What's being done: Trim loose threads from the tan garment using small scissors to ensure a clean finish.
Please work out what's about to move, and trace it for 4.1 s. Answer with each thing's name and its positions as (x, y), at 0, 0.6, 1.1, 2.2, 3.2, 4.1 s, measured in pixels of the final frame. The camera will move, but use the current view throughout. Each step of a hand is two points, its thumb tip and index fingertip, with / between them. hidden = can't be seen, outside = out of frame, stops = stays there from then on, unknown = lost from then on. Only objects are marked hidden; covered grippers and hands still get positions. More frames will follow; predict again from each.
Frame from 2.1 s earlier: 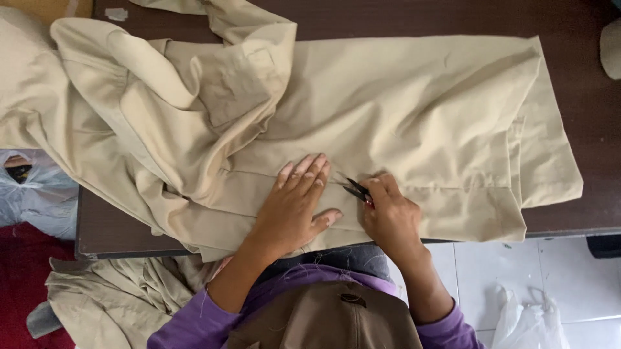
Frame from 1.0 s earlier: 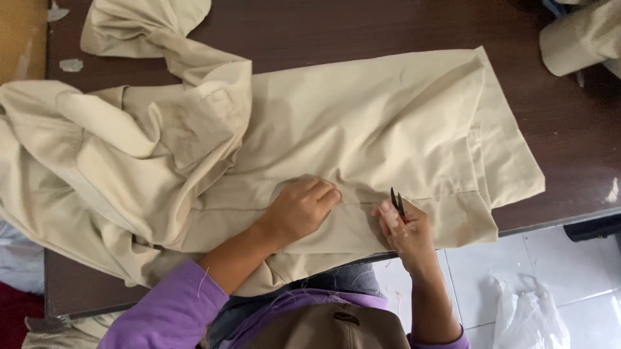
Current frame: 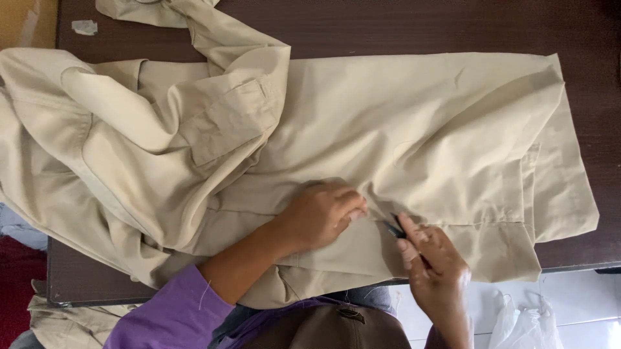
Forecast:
small black and red thread snips: (398, 230) (403, 223) (374, 223) (379, 233) (555, 246) (543, 239)
tan long-sleeved shirt: (275, 177) (279, 169) (279, 167) (280, 164) (286, 168) (277, 162)
left hand: (356, 213)/(362, 211) (357, 206)/(357, 208) (352, 209)/(359, 209) (354, 206)/(354, 213) (510, 238)/(516, 206) (508, 217)/(510, 214)
right hand: (402, 243)/(406, 215) (408, 236)/(410, 211) (386, 235)/(376, 217) (394, 246)/(385, 248) (545, 245)/(540, 244) (545, 244)/(543, 226)

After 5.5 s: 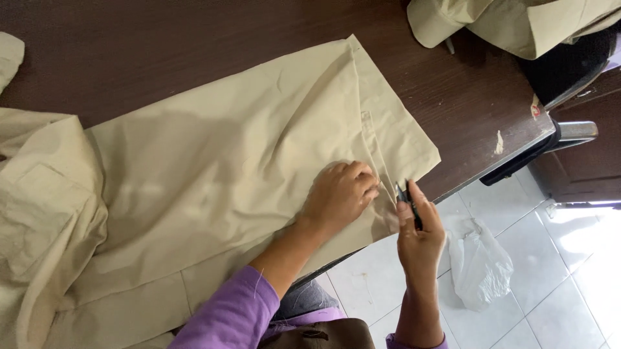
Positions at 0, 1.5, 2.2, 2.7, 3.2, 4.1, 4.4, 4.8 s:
small black and red thread snips: (408, 203) (377, 192) (377, 192) (375, 187) (376, 187) (372, 192) (299, 180) (306, 179)
tan long-sleeved shirt: (124, 225) (130, 218) (129, 217) (128, 216) (129, 215) (113, 238) (118, 232) (117, 227)
left hand: (372, 191)/(371, 184) (364, 174)/(364, 177) (360, 175)/(360, 180) (360, 176)/(361, 178) (362, 174)/(363, 176) (281, 181)/(291, 175) (248, 201)/(255, 183) (255, 204)/(251, 200)
right hand: (398, 201)/(412, 179) (384, 206)/(381, 189) (383, 204)/(383, 185) (384, 201)/(379, 185) (384, 201)/(381, 183) (357, 192)/(348, 183) (290, 180)/(294, 172) (297, 177)/(295, 168)

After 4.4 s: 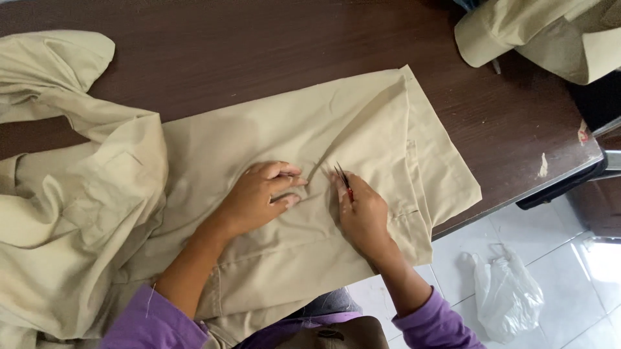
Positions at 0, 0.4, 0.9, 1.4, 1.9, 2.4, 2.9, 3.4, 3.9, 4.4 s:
small black and red thread snips: (345, 183) (353, 183) (355, 183) (370, 133) (380, 198) (414, 219) (423, 210) (429, 207) (450, 205) (341, 179)
tan long-sleeved shirt: (180, 215) (180, 211) (180, 209) (180, 209) (180, 209) (180, 209) (181, 207) (181, 209) (180, 209) (185, 229)
left hand: (297, 198)/(304, 183) (305, 202)/(301, 197) (299, 185)/(290, 149) (303, 191)/(272, 136) (301, 190)/(272, 136) (304, 189)/(272, 136) (305, 188)/(273, 135) (304, 186)/(271, 135) (303, 186)/(271, 133) (260, 257)/(259, 221)
right hand: (337, 183)/(341, 175) (344, 180)/(342, 171) (349, 183)/(348, 174) (358, 132)/(357, 127) (371, 202)/(367, 190) (404, 219)/(404, 209) (409, 209)/(417, 205) (431, 206)/(429, 197) (439, 204)/(433, 188) (348, 190)/(338, 164)

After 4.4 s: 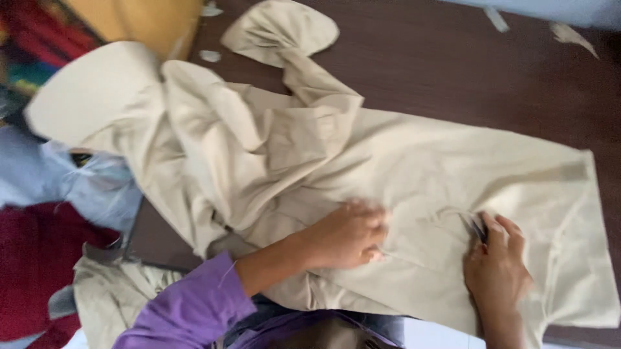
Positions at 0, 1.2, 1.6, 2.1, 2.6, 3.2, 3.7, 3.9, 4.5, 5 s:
small black and red thread snips: (480, 230) (342, 81) (496, 255) (387, 174) (385, 164) (380, 167) (380, 165) stops
tan long-sleeved shirt: (325, 194) (328, 194) (322, 201) (344, 208) (341, 206) stops
left hand: (382, 251)/(392, 222) (230, 147)/(219, 153) (229, 148)/(230, 138) (283, 176)/(293, 159) (295, 182)/(298, 173) (285, 176)/(289, 168) (293, 185)/(296, 186) (291, 180)/(295, 185) (293, 170)/(295, 171) (260, 296)/(269, 306)
right hand: (482, 243)/(487, 215) (337, 86)/(345, 78) (505, 241)/(494, 224) (365, 176)/(361, 168) (365, 161)/(358, 160) stops

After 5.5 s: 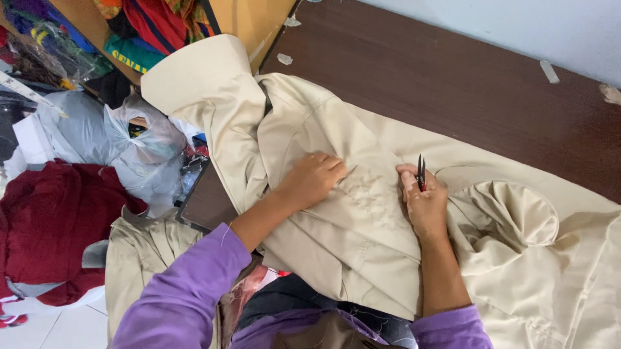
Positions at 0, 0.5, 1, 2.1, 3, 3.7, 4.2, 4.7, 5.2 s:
small black and red thread snips: (421, 174) (423, 174) (423, 175) (421, 174) (436, 176) (429, 173) (428, 170) (442, 171) (450, 170)
tan long-sleeved shirt: (376, 206) (378, 207) (377, 209) (385, 210) (390, 203) (384, 200) (378, 207) (378, 207) (387, 215)
left hand: (340, 172)/(337, 174) (332, 175)/(336, 177) (340, 203)/(344, 204) (350, 169)/(350, 161) (371, 195)/(374, 201) (207, 139)/(190, 123) (214, 305)/(225, 305) (317, 225)/(324, 212) (367, 190)/(372, 179)
right hand: (405, 171)/(399, 167) (406, 170)/(400, 168) (406, 172)/(400, 169) (402, 171)/(397, 169) (415, 174)/(413, 181) (416, 169)/(404, 173) (414, 171)/(404, 170) (430, 166)/(413, 165) (455, 176)/(426, 176)

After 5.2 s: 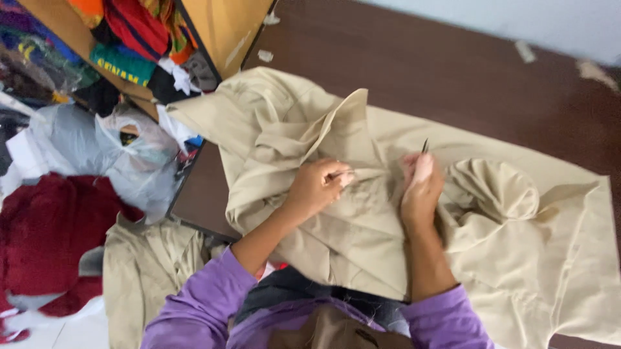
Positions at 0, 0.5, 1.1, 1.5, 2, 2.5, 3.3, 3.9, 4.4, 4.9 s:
small black and red thread snips: (424, 152) (363, 149) (366, 153) (363, 154) (412, 151) (394, 158) (553, 204) (528, 276) (574, 324) (552, 201)
tan long-sleeved shirt: (369, 202) (374, 194) (370, 187) (370, 189) (372, 191) (371, 191) (371, 195) (370, 197) (367, 196) (367, 203)
left hand: (347, 178)/(352, 167) (348, 138)/(349, 132) (356, 146)/(357, 138) (355, 147)/(355, 138) (363, 157)/(360, 146) (345, 136)/(320, 102) (354, 151)/(335, 115) stops
right hand: (428, 157)/(403, 160) (353, 152)/(360, 156) (361, 155)/(366, 165) (359, 157)/(362, 169) (403, 142)/(390, 140) (391, 155)/(390, 142) (529, 201)/(540, 199) (498, 261)/(492, 275) (566, 346)/(525, 314) (535, 212)/(555, 210)

